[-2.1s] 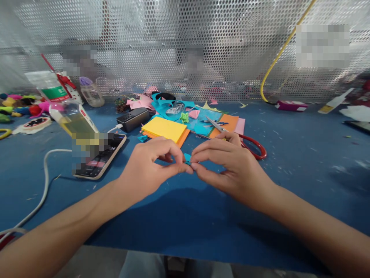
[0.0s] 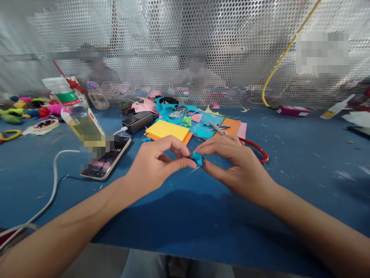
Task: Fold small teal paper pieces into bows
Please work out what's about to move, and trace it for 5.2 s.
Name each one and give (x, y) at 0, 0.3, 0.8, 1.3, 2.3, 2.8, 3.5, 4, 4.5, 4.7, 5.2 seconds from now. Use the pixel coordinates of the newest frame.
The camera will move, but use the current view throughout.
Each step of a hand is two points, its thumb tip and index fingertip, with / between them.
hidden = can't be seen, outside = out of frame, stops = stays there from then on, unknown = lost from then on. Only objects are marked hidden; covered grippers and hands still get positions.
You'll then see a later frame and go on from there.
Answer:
small teal paper piece folded into a bow: (197, 159) (197, 158) (196, 156) (196, 156) (192, 158) (188, 156) (186, 183) stops
left hand: (195, 164)/(188, 157) (191, 164)/(195, 163) (190, 163)/(193, 162) (191, 163)/(193, 162) (189, 162)/(184, 152) (191, 161)/(187, 141) (186, 175)/(186, 178) (186, 177)/(185, 177) (186, 177)/(185, 181) stops
right hand: (201, 161)/(196, 160) (202, 160)/(200, 162) (201, 162)/(200, 166) (201, 161)/(201, 167) (197, 164)/(194, 159) (195, 169)/(191, 162) (194, 176)/(191, 179) (194, 177)/(190, 179) (194, 177)/(190, 180) (195, 177)/(193, 182) (195, 178)/(196, 183)

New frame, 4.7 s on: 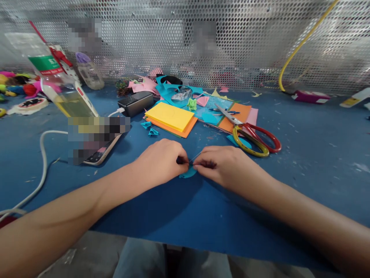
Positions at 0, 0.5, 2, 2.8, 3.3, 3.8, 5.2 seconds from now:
small teal paper piece folded into a bow: (188, 171) (189, 171) (203, 143) (204, 142) (206, 138) (203, 140) (210, 153)
left hand: (189, 164)/(186, 168) (187, 164)/(185, 168) (201, 146)/(202, 147) (200, 144)/(202, 147) (198, 140)/(201, 143) (201, 146)/(208, 139) (207, 150)/(210, 149)
right hand: (199, 165)/(196, 169) (199, 166)/(199, 171) (206, 147)/(205, 147) (211, 143)/(208, 145) (217, 139)/(213, 140) (211, 143)/(210, 145) (213, 145)/(215, 151)

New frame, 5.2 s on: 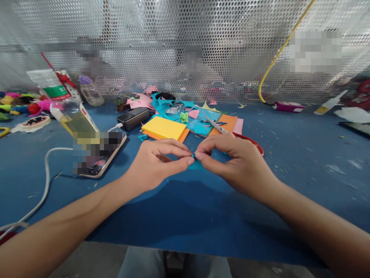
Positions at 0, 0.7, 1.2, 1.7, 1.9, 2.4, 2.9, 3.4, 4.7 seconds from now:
small teal paper piece folded into a bow: (195, 162) (192, 163) (192, 162) (190, 157) (192, 157) (192, 154) (190, 159) (191, 156) (186, 165)
left hand: (192, 160)/(195, 159) (187, 160)/(192, 162) (191, 161)/(190, 162) (187, 154)/(193, 151) (188, 155)/(192, 153) (191, 156)/(190, 155) (190, 161)/(187, 161) (190, 157)/(189, 146) (188, 167)/(184, 165)
right hand: (198, 155)/(199, 160) (195, 157)/(198, 163) (194, 155)/(195, 162) (196, 156)/(198, 160) (196, 156)/(197, 160) (196, 155)/(195, 158) (194, 160)/(194, 163) (197, 156)/(199, 160) (190, 166)/(191, 168)

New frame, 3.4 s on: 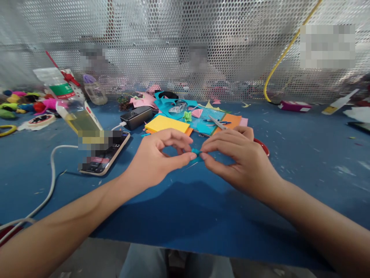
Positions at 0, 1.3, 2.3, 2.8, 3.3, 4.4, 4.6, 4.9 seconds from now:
small teal paper piece folded into a bow: (196, 154) (191, 162) (188, 149) (144, 132) (164, 129) (186, 157) (160, 129) (142, 131)
left hand: (196, 156)/(194, 144) (193, 166)/(189, 163) (182, 147)/(191, 146) (143, 130)/(150, 130) (162, 132)/(164, 124) (189, 160)/(188, 157) (160, 132)/(162, 129) (149, 130)/(152, 126)
right hand: (203, 154)/(204, 159) (196, 164)/(196, 167) (206, 139)/(203, 143) (200, 145)/(199, 150) (195, 148)/(195, 141) (192, 157)/(191, 160) (194, 151)/(194, 143) (199, 144)/(197, 141)

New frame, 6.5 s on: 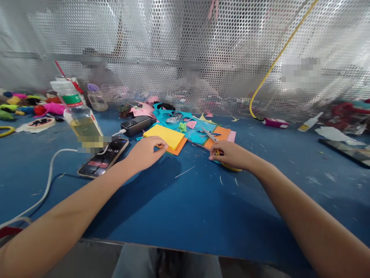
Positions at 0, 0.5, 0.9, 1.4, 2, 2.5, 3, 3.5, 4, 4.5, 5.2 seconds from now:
flat rounded teal paper piece: (214, 156) (214, 157) (200, 153) (182, 158) (197, 194) (197, 199) (193, 201) stops
large scissors with red and yellow handles: (222, 146) (222, 146) (222, 146) (223, 147) (220, 139) (183, 155) (186, 147) (190, 152) (197, 154) (208, 159) (221, 162)
left hand: (167, 146)/(168, 150) (183, 164)/(186, 168) (185, 162)/(187, 160) (186, 164)/(185, 164) (193, 202)/(196, 193) (214, 250)/(198, 202) (223, 272)/(196, 203) (217, 263)/(196, 203) (213, 258)/(195, 202) (217, 267)/(195, 202) (221, 272)/(197, 202)
right hand: (210, 156)/(211, 158) (213, 161)/(209, 162) (205, 151)/(199, 151) (213, 150)/(222, 152) (222, 150)/(229, 148) (183, 163)/(189, 159) (175, 154)/(179, 167) (177, 153)/(189, 175) (182, 155)/(194, 177) (192, 161)/(206, 185) (204, 165)/(217, 190)

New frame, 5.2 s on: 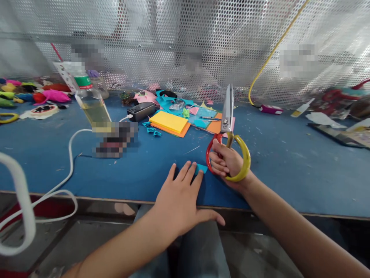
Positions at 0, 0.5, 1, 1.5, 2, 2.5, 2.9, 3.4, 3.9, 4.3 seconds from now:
flat rounded teal paper piece: (200, 168) (201, 166) (181, 166) (170, 177) (167, 181) (172, 183) (170, 179) (173, 176) (190, 143) (191, 140)
large scissors with red and yellow handles: (226, 133) (239, 132) (236, 132) (192, 131) (149, 142) (138, 153) (141, 143) (190, 131) (194, 136) (192, 135)
left hand: (225, 210)/(203, 169) (202, 177)/(198, 166) (188, 176)/(192, 174) (175, 202)/(180, 188) (192, 215)/(184, 189) (195, 208)/(186, 190) (195, 210)/(187, 190) (178, 182)/(176, 167) (192, 146)/(195, 139) (192, 141)/(197, 139)
right hand: (211, 137)/(222, 156) (227, 130)/(230, 149) (226, 131)/(228, 151) (187, 138)/(194, 155) (151, 148)/(165, 164) (142, 164)/(167, 166) (143, 153)/(168, 158) (194, 139)/(197, 136) (199, 142)/(200, 140) (198, 137)/(197, 136)

